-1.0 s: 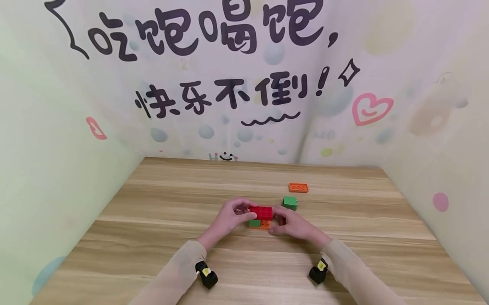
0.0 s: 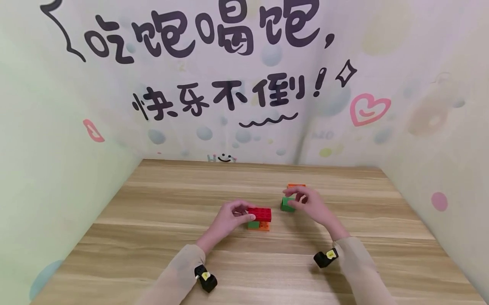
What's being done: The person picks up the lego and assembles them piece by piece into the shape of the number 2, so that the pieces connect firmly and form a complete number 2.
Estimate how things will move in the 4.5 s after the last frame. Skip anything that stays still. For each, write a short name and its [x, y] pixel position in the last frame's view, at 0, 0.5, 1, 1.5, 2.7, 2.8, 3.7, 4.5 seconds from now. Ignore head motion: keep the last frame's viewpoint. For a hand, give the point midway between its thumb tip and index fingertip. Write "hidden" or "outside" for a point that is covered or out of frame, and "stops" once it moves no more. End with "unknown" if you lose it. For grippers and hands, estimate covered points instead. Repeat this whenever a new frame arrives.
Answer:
green square lego brick: [288, 204] [288, 204] [288, 204] [290, 204] [292, 190] [292, 189] [291, 183] [287, 180]
right hand: [285, 199] [294, 196] [290, 203] [289, 204] [292, 188] [292, 187] [292, 181] [287, 177]

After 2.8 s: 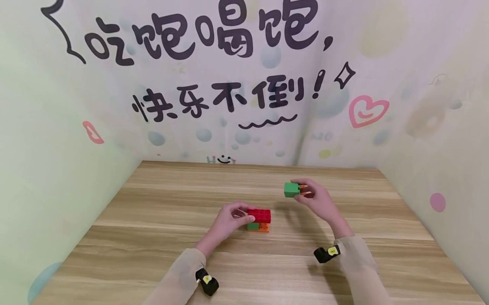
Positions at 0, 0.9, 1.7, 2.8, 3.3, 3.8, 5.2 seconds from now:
green square lego brick: [292, 190] [290, 184] [287, 181] [278, 186] [274, 190] [270, 196] [267, 205]
right hand: [292, 188] [291, 182] [287, 178] [277, 184] [272, 188] [268, 194] [264, 203]

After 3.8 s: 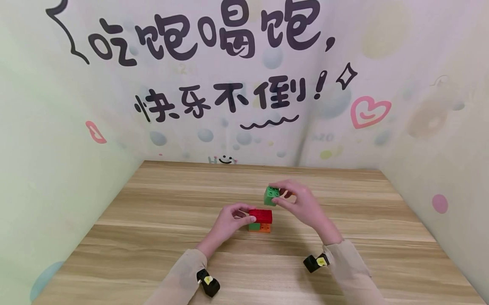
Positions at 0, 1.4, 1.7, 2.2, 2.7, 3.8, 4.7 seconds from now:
green square lego brick: [272, 196] [268, 206] [268, 208] stops
right hand: [269, 194] [266, 203] stops

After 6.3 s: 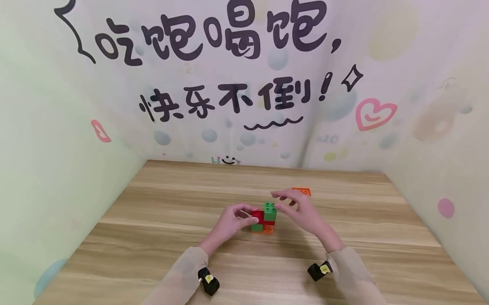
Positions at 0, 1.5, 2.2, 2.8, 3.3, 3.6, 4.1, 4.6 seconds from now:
right hand: [272, 200] [295, 172] [293, 176] [291, 180] [292, 186] stops

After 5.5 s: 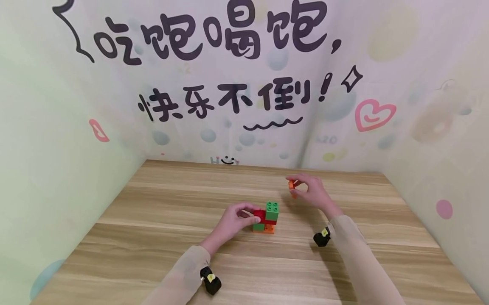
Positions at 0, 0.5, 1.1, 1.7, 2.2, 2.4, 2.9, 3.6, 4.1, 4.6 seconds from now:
flat orange lego plate: [293, 188] [290, 189] [288, 191] [289, 191] [287, 187] [285, 186] [281, 188] [273, 194] [271, 198] [268, 202]
right hand: [287, 184] [287, 186] [288, 189] [289, 189] [289, 186] [287, 186] [284, 188] [276, 194] [274, 198] [272, 203]

